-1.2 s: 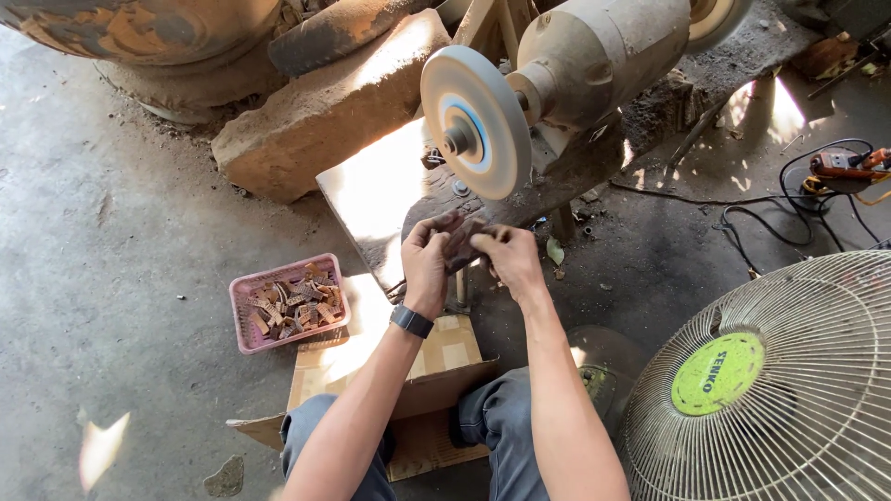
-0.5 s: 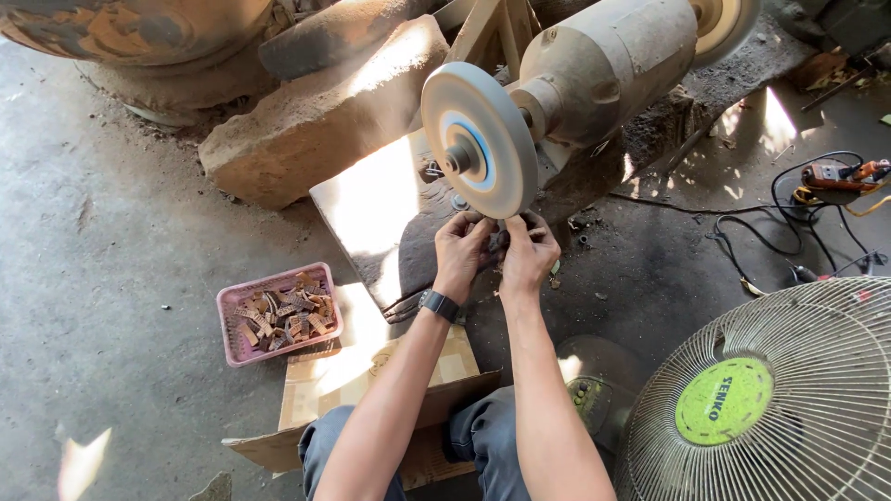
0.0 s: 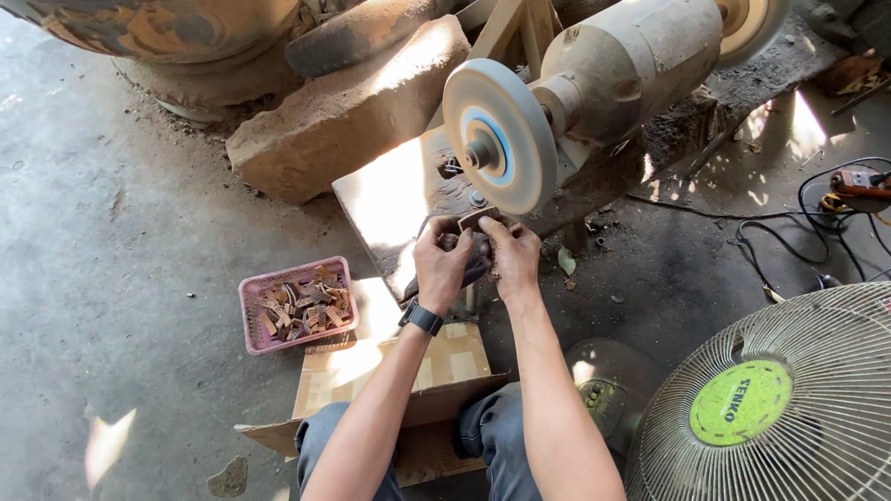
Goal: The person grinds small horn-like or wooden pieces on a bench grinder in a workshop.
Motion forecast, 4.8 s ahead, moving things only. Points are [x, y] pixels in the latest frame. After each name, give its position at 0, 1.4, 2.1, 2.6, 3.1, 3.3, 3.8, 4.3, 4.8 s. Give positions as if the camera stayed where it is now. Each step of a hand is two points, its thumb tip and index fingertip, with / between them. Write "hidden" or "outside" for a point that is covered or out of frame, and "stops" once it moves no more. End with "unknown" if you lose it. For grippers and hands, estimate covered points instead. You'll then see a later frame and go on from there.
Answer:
small flat brown horn piece: [477, 217] [506, 222] [481, 231] [508, 223] [498, 224] [500, 220] [502, 219] [470, 238] [497, 215]
left hand: [468, 229]/[461, 232] [502, 222]/[492, 231] [475, 233]/[473, 227] [495, 224]/[491, 229] [491, 230]/[484, 229] [498, 226]/[492, 229] [498, 222]/[491, 228] [446, 207]/[486, 241] [488, 232]/[486, 228]
right hand: [486, 219]/[488, 218] [515, 222]/[510, 207] [490, 237]/[489, 232] [522, 215]/[522, 218] [512, 222]/[506, 217] [515, 223]/[507, 212] [511, 222]/[505, 213] [486, 230]/[489, 227] [511, 217]/[512, 223]

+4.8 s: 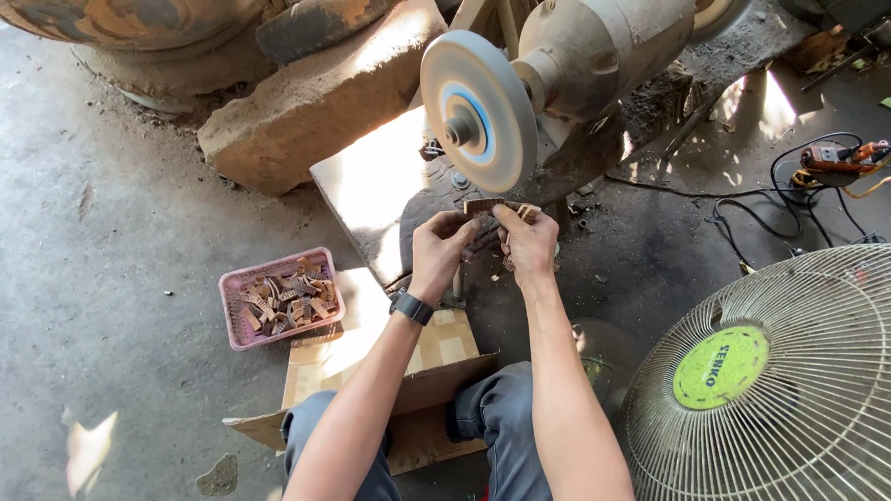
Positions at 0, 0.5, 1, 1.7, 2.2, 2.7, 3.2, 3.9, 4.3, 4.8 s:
small flat brown horn piece: [483, 206] [510, 212] [469, 206] [489, 208] [494, 209] [486, 207] [476, 217] [477, 200] [490, 203] [494, 203]
small stack of brown horn pieces: [528, 213] [550, 224] [516, 216] [530, 216] [537, 215] [530, 215] [510, 223] [523, 213] [530, 210] [532, 209]
left hand: [475, 223]/[472, 219] [493, 210]/[495, 214] [463, 218]/[455, 226] [478, 216]/[465, 223] [487, 217]/[476, 223] [483, 210]/[476, 217] [472, 221]/[466, 208] [471, 209]/[469, 212] [486, 210]/[480, 211] [488, 209]/[481, 213]
right hand: [497, 208]/[499, 214] [524, 207]/[526, 204] [486, 206]/[489, 208] [500, 209]/[495, 211] [506, 207]/[500, 204] [500, 206]/[497, 205] [482, 223]/[479, 215] [495, 203]/[495, 202] [497, 199]/[492, 198] [500, 199]/[494, 192]

